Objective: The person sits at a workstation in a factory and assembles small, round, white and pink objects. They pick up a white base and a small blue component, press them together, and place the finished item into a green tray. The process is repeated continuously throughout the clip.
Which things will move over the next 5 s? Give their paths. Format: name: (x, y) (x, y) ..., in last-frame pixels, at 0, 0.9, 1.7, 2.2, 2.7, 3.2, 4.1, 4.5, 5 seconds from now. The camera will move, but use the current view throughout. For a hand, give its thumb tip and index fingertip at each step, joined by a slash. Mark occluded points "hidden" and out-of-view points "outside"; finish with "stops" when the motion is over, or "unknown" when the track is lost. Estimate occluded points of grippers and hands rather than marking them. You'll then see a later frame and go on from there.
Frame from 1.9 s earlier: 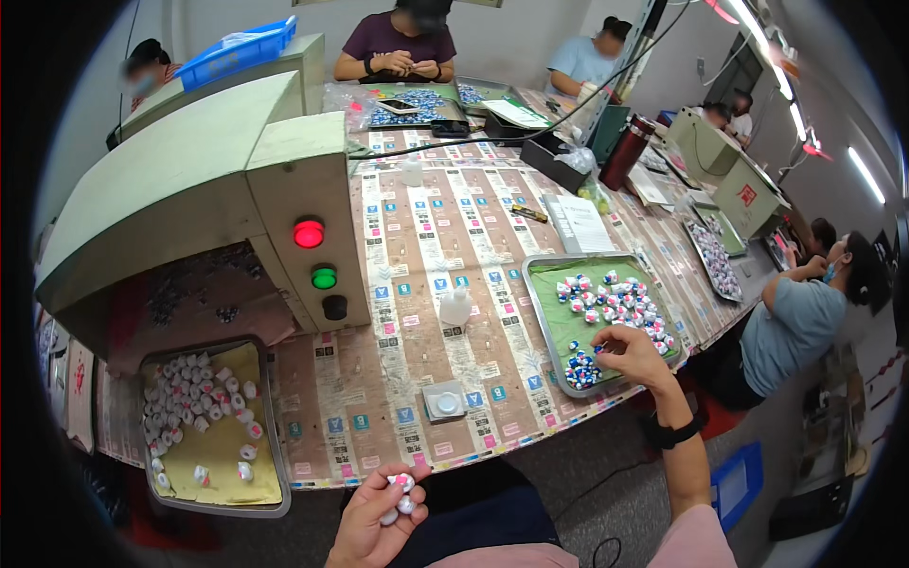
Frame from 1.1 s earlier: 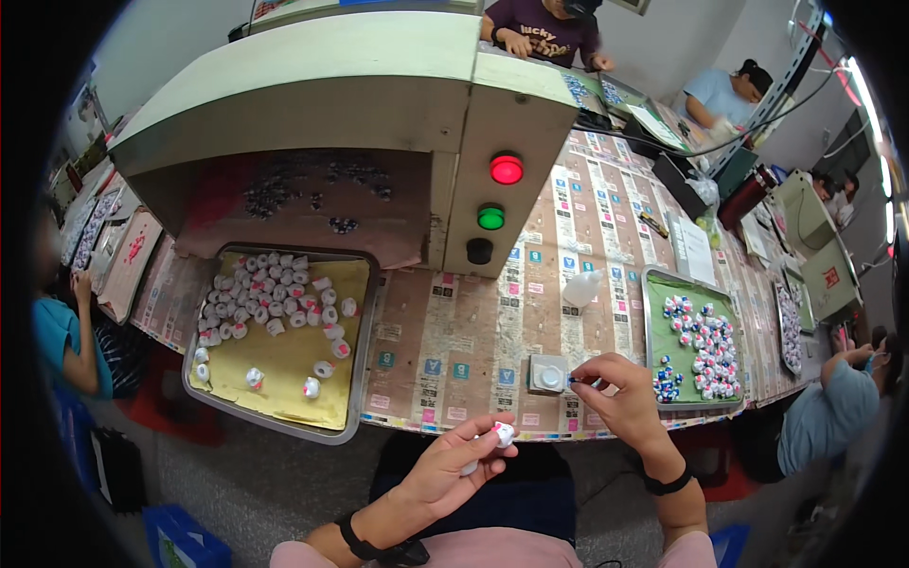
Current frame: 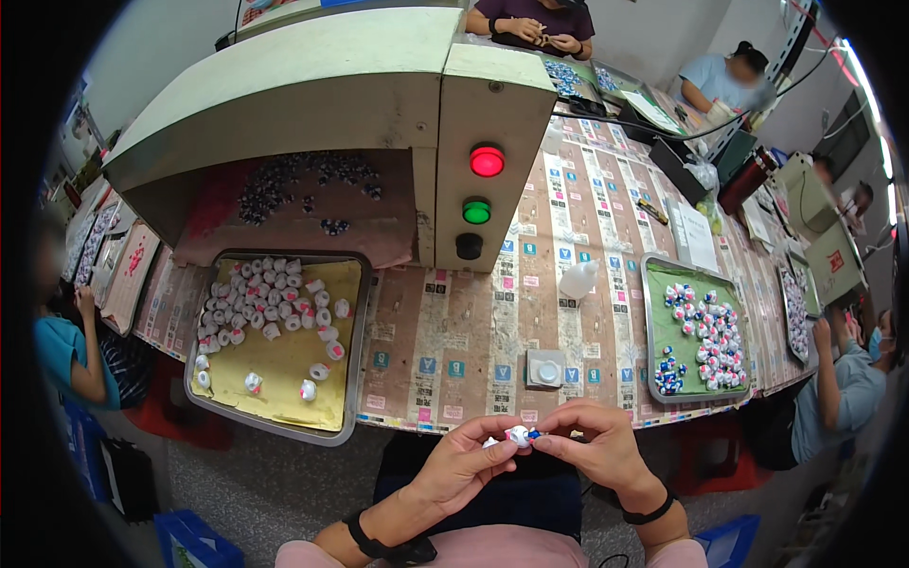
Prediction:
white and pink round base: (517, 436) (681, 340) hidden hidden hidden hidden hidden hidden hidden
white and pink round base: hidden (496, 447) (492, 438) (486, 423) (486, 429) (509, 429) (540, 441) (670, 342) (675, 334)
white and pink round base: (491, 444) (471, 469) (454, 470) (454, 462) hidden hidden hidden (475, 460) (499, 450)
small blue component: (534, 435) (688, 341) hidden hidden hidden hidden hidden hidden hidden
small blue component: hidden hidden (658, 349) (563, 374) (547, 399) (527, 429) (547, 442) hidden hidden
left hand: (508, 445)/(520, 422) (490, 437)/(504, 419) (475, 440)/(492, 420) (474, 428)/(491, 405) (480, 434)/(490, 414) (502, 436)/(508, 418) (524, 450)/(521, 426) (479, 420)/(496, 426) (500, 449)/(508, 431)
right hand: (541, 442)/(541, 425) (681, 353)/(684, 348) (660, 356)/(654, 346) (573, 382)/(568, 372) (557, 374)/(555, 365) (538, 434)/(533, 417) (560, 449)/(556, 438) (673, 340)/(674, 333) (679, 372)/(679, 361)

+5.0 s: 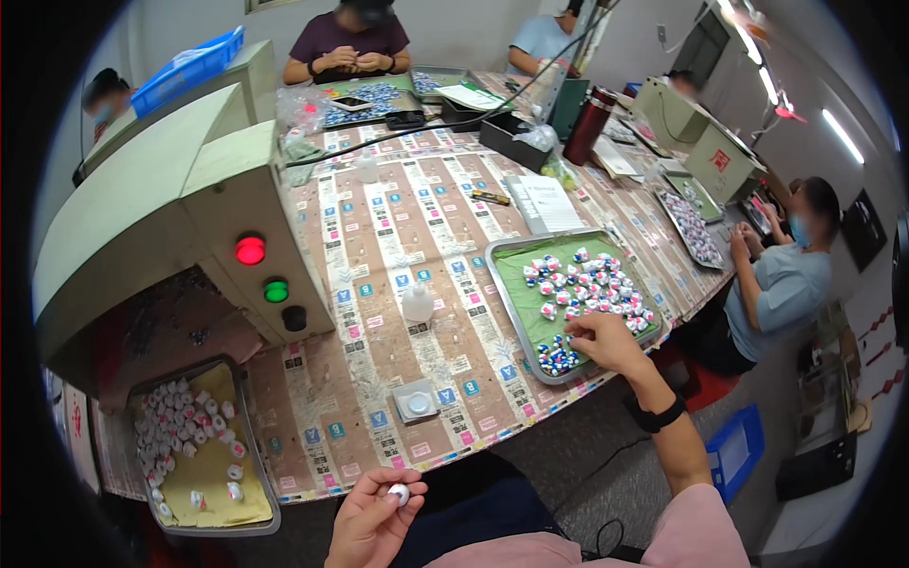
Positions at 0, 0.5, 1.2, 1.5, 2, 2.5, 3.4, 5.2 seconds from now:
white and pink round base: (399, 494) (386, 474) (392, 477) (400, 471) (415, 477) (418, 482) hidden hidden
small blue component: hidden (516, 387) (426, 404) (423, 436) (423, 471) (425, 475) hidden hidden
left hand: (398, 493)/(400, 474) (376, 479)/(384, 454) (385, 485)/(391, 463) (395, 483)/(398, 459) (411, 485)/(409, 465) (422, 495)/(410, 459) (241, 516)/(188, 478) (267, 464)/(272, 444)
right hand: (574, 343)/(571, 332) (525, 390)/(516, 381) (436, 404)/(431, 398) (434, 440)/(427, 427) (432, 475)/(426, 462) (440, 471)/(432, 460) (611, 309)/(610, 298) (574, 342)/(566, 332)

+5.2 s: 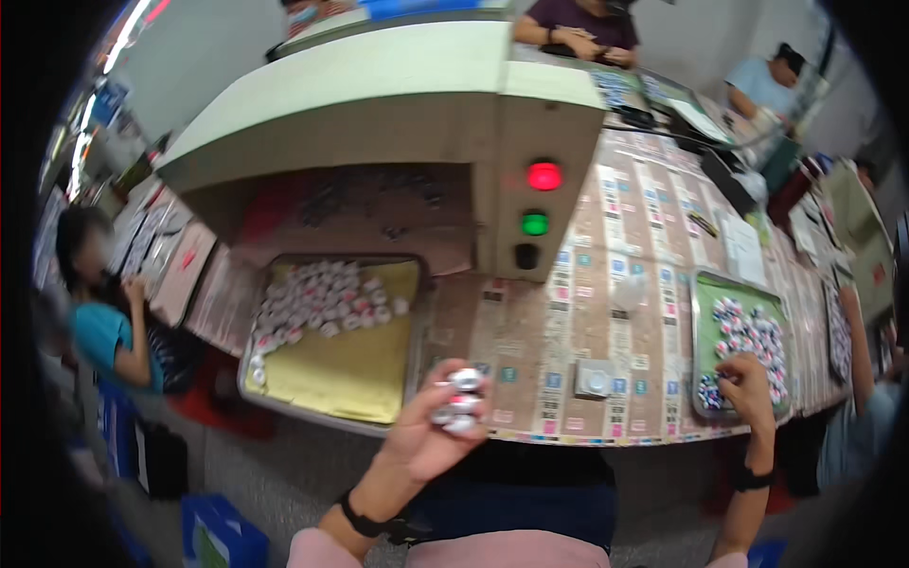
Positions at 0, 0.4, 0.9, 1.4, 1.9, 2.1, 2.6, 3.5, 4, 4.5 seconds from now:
white and pink round base: (466, 379) (511, 405) (522, 423) (534, 427) (549, 430) (550, 438) (571, 423) (710, 340) hidden hidden
white and pink round base: (463, 403) (502, 426) (511, 445) (517, 457) (523, 440) (521, 444) (523, 438) (501, 439) (522, 446) (531, 433)
small blue component: hidden (645, 396) (589, 376) (588, 376) (566, 432) (562, 438) (581, 425) hidden hidden hidden
small blue component: hidden hidden hidden hidden hidden hidden hidden hidden (691, 366) (600, 381)
left hand: (414, 382)/(429, 365) (494, 403)/(515, 389) (511, 427)/(530, 408) (521, 426)/(542, 413) (540, 438)/(547, 418) (543, 445)/(547, 427) (531, 437)/(539, 420) (483, 427)/(499, 420) (505, 437)/(521, 431) (518, 433)/(531, 416)
right hand: (715, 378)/(713, 365) (643, 402)/(644, 387) (598, 382)/(596, 373) (597, 381)/(596, 373) (574, 442)/(573, 424) (570, 448)/(570, 432) (598, 429)/(599, 415) (693, 377)/(693, 367) (696, 371)/(689, 365) (612, 392)/(607, 378)

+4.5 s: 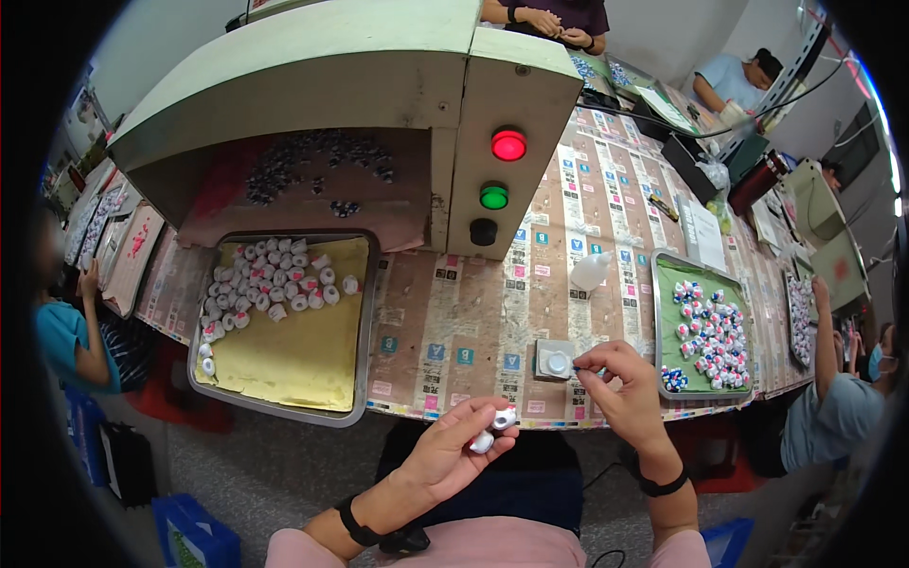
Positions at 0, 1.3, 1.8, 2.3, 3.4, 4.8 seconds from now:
white and pink round base: (503, 417) (523, 428) (521, 436) (675, 332) hidden hidden
small blue component: (574, 366) (541, 427) (535, 438) hidden hidden hidden
small blue component: hidden hidden hidden hidden (652, 372) (561, 361)
left hand: (490, 418)/(503, 400) (518, 433)/(523, 416) (517, 445)/(520, 425) (515, 440)/(524, 433) (486, 426)/(503, 412) (489, 423)/(507, 412)
right hand: (585, 377)/(581, 364) (546, 437)/(546, 421) (544, 446)/(542, 435) (681, 333)/(684, 328) (660, 375)/(653, 362) (567, 366)/(564, 357)

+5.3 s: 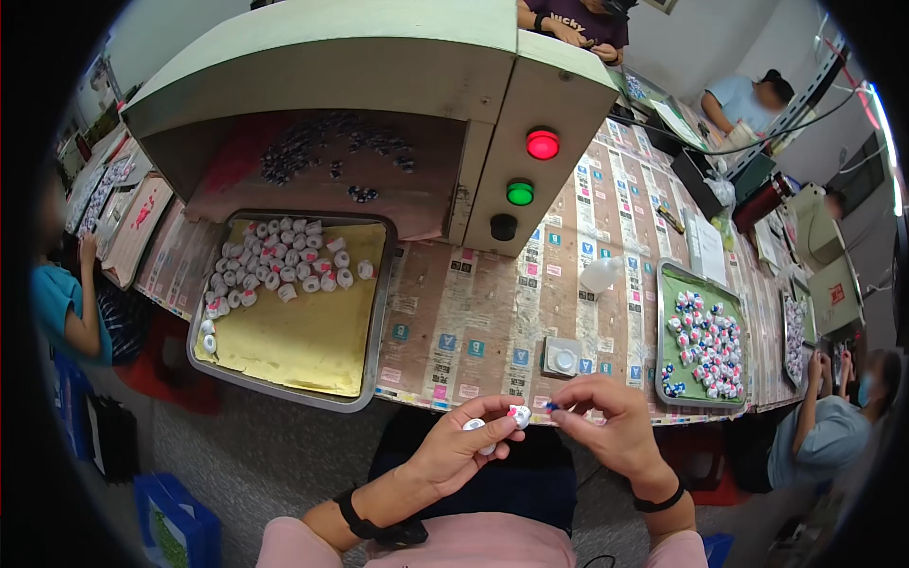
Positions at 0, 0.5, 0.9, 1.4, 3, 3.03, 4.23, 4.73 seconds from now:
white and pink round base: (518, 416) (528, 420) (529, 424) (674, 349) hidden hidden hidden hidden
white and pink round base: hidden hidden hidden (485, 418) (498, 414) (498, 413) (515, 414) (521, 425)
white and pink round base: hidden hidden hidden (496, 441) (482, 437) stops
small blue component: (550, 406) (543, 421) (541, 425) hidden hidden hidden hidden hidden
small blue component: hidden hidden hidden hidden (586, 373) (584, 372) (549, 413) (538, 423)
left hand: (506, 421)/(518, 404) (516, 426)/(523, 407) (519, 433)/(522, 416) (494, 416)/(509, 400) (493, 416)/(506, 398) (493, 416)/(506, 399) (510, 422)/(518, 401) (518, 437)/(520, 417)
right hand: (559, 414)/(559, 398) (550, 431)/(549, 415) (544, 438)/(544, 424) (674, 356)/(677, 350) (593, 381)/(592, 367) (591, 380)/(591, 366) (557, 422)/(556, 407) (544, 432)/(543, 418)

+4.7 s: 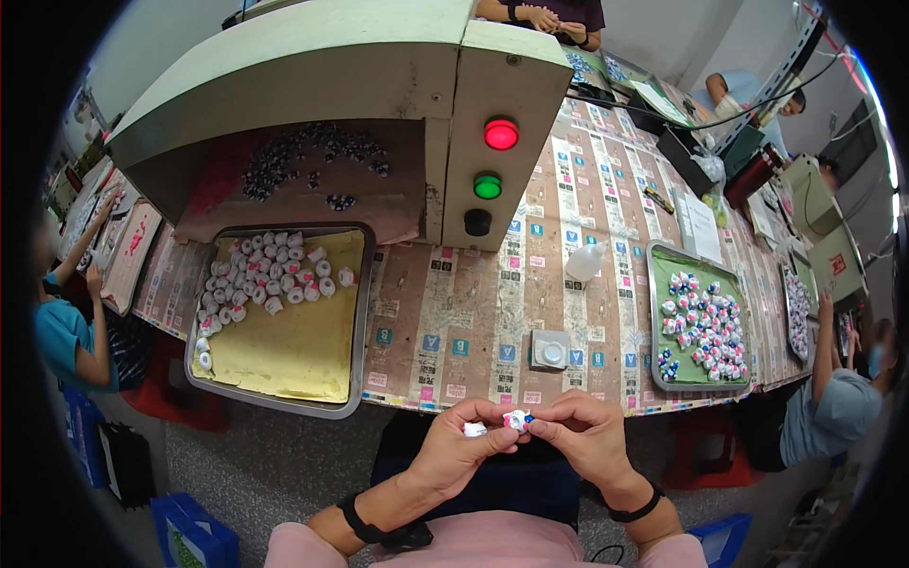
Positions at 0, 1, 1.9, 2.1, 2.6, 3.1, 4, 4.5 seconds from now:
white and pink round base: (516, 420) (665, 307) hidden hidden hidden hidden hidden hidden
white and pink round base: (474, 430) (495, 422) (493, 401) (493, 404) (494, 411) (515, 406) (559, 419) hidden
small blue component: hidden hidden (586, 370) (576, 355) (560, 378) (542, 403) (572, 419) hidden
left hand: (509, 434)/(511, 413) (494, 424)/(500, 407) (486, 408)/(497, 383) (487, 412)/(499, 386) (488, 417)/(499, 393) (510, 417)/(512, 394) (536, 456)/(540, 409) (313, 387)/(303, 351)
right hand: (535, 428)/(533, 413) (686, 365)/(693, 361) (594, 375)/(586, 361) (584, 362)/(581, 350) (566, 355)/(565, 350) (551, 411)/(551, 396) (581, 427)/(580, 417) (704, 368)/(706, 359)

